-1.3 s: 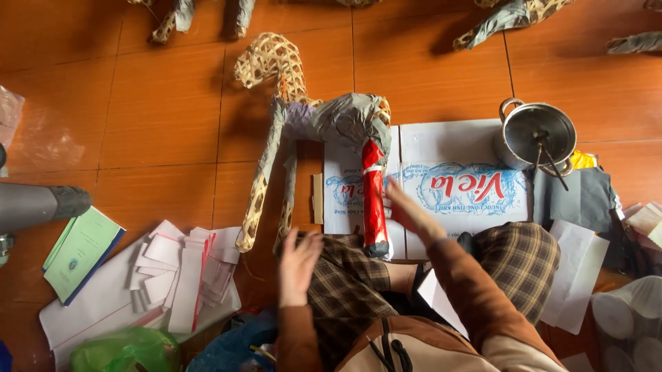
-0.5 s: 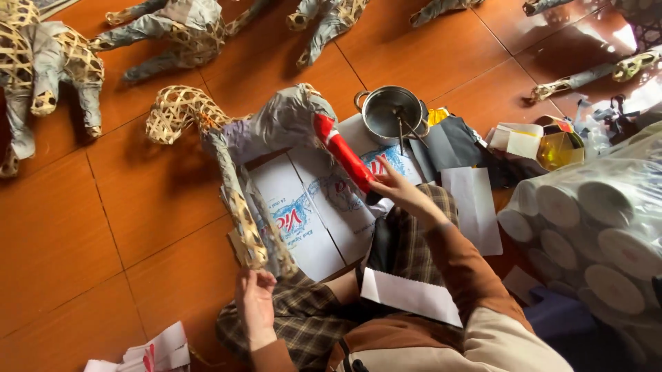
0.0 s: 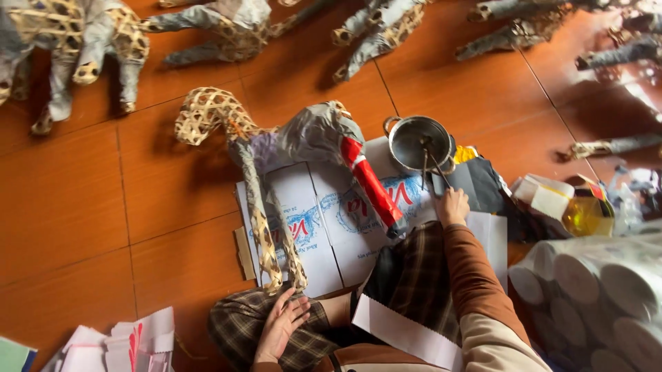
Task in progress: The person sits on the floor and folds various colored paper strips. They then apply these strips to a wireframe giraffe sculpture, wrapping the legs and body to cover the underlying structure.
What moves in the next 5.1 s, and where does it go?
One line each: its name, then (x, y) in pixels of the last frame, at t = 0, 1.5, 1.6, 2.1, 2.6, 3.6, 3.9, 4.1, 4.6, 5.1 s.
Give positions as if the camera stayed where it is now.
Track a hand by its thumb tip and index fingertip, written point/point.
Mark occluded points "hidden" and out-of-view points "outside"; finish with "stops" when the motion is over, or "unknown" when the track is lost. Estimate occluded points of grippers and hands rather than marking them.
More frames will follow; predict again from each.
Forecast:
black paper sheet: (474, 186) (304, 283) (296, 281) (257, 284) (272, 269) (292, 269) (286, 265) (283, 267) (277, 279) (271, 277)
left hand: (290, 303)/(294, 288) (270, 290)/(279, 288) (264, 292)/(277, 288) (226, 300)/(266, 279) (267, 266)/(271, 265) (280, 250)/(276, 245) (278, 249)/(274, 249) (279, 252)/(277, 251) stops
right hand: (433, 197)/(448, 194) (311, 275)/(319, 267) (315, 269)/(317, 259) (269, 288)/(270, 284) (275, 266)/(280, 256) (290, 295)/(291, 277) (285, 262)/(298, 266) (282, 259)/(291, 257) (273, 259)/(278, 247) (269, 249)/(268, 233)

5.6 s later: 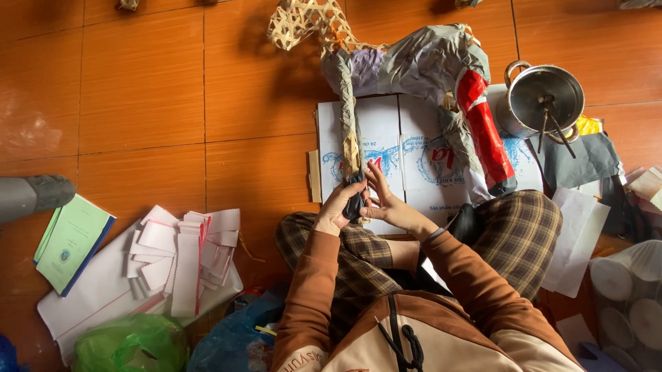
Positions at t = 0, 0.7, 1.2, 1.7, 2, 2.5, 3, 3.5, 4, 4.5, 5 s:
woven bamboo animal sculpture: (397, 70) (399, 69) (405, 63) (402, 60) (401, 60) (397, 63) (386, 72) (383, 72) (387, 71) stops
black paper sheet: (354, 202) (356, 203) (357, 210) (357, 208) (360, 207) (368, 208) (363, 213) (365, 215) stops
red paper strip with white back: (434, 274) (474, 290) (560, 212) (617, 176) (593, 202) (552, 149) (437, 197) (423, 196) (427, 187) (426, 175) (432, 175)
left hand: (368, 180)/(366, 179) (363, 176)/(360, 181) (364, 183)/(360, 187) (361, 185)/(365, 175) (363, 184)/(368, 175) (369, 178)/(371, 182) (333, 180)/(353, 178) (318, 181)/(344, 177) (349, 194)/(340, 182) (348, 189)/(341, 182) (353, 197)/(352, 190)
right hand: (359, 214)/(371, 158) (452, 263)/(459, 252) (552, 139)/(553, 147) (529, 93)/(527, 95) (511, 96)/(511, 96) (535, 102)/(530, 84) (364, 202)/(348, 184) (358, 210)/(342, 192) (397, 210)/(392, 235) (374, 188)/(375, 197) (386, 189)/(388, 179)

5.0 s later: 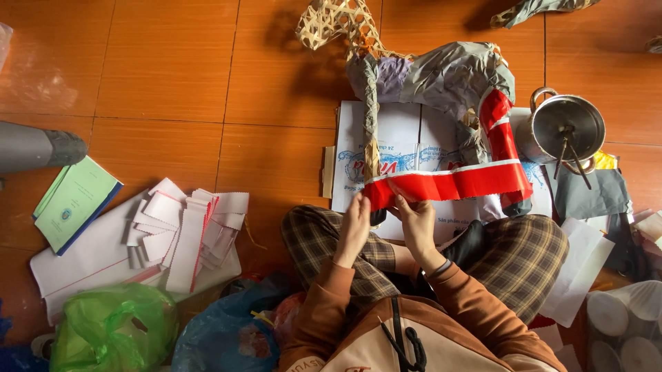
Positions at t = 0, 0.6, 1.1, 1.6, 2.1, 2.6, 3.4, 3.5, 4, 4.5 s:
red paper strip with white back: (450, 184) (449, 182) (458, 168) (408, 169) (362, 118) (403, 155) (409, 167) (406, 159) (403, 165) (344, 176)
left hand: (364, 197)/(364, 191) (390, 196)/(371, 182) (371, 186)/(364, 179) (359, 193)/(320, 172) (441, 119)/(440, 121) (388, 182)/(368, 174) (383, 190)/(368, 181) (383, 191)/(368, 182) (382, 189)/(343, 159) (323, 140)/(321, 152)
right hand: (398, 194)/(401, 185) (401, 201)/(385, 201) (362, 174)/(369, 176) (371, 169)/(361, 175) (367, 197)/(372, 176) (385, 173)/(383, 182) (365, 179)/(370, 178) (357, 176)/(368, 183) (362, 172)/(359, 179) (359, 172)/(357, 175)

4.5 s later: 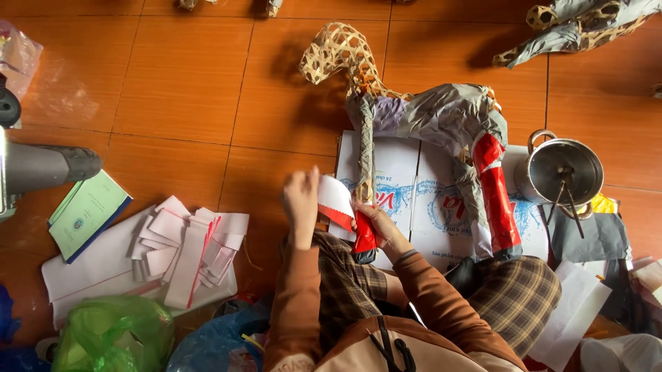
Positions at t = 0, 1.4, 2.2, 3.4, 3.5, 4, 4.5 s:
red paper strip with white back: (339, 209) (385, 200) (375, 207) (393, 178) (388, 180) (367, 229) (352, 174)
left hand: (318, 175)/(316, 185) (379, 205)/(355, 188) (383, 202)/(362, 184) (384, 189)/(365, 181) (383, 192)/(363, 182) (380, 202)/(366, 177) (344, 151)/(311, 126)
right hand: (355, 204)/(354, 205) (402, 189)/(402, 191) (367, 179)/(358, 186) (379, 181)/(375, 187) (378, 183)/(374, 188) (354, 175)/(358, 182) (356, 170)/(360, 172)

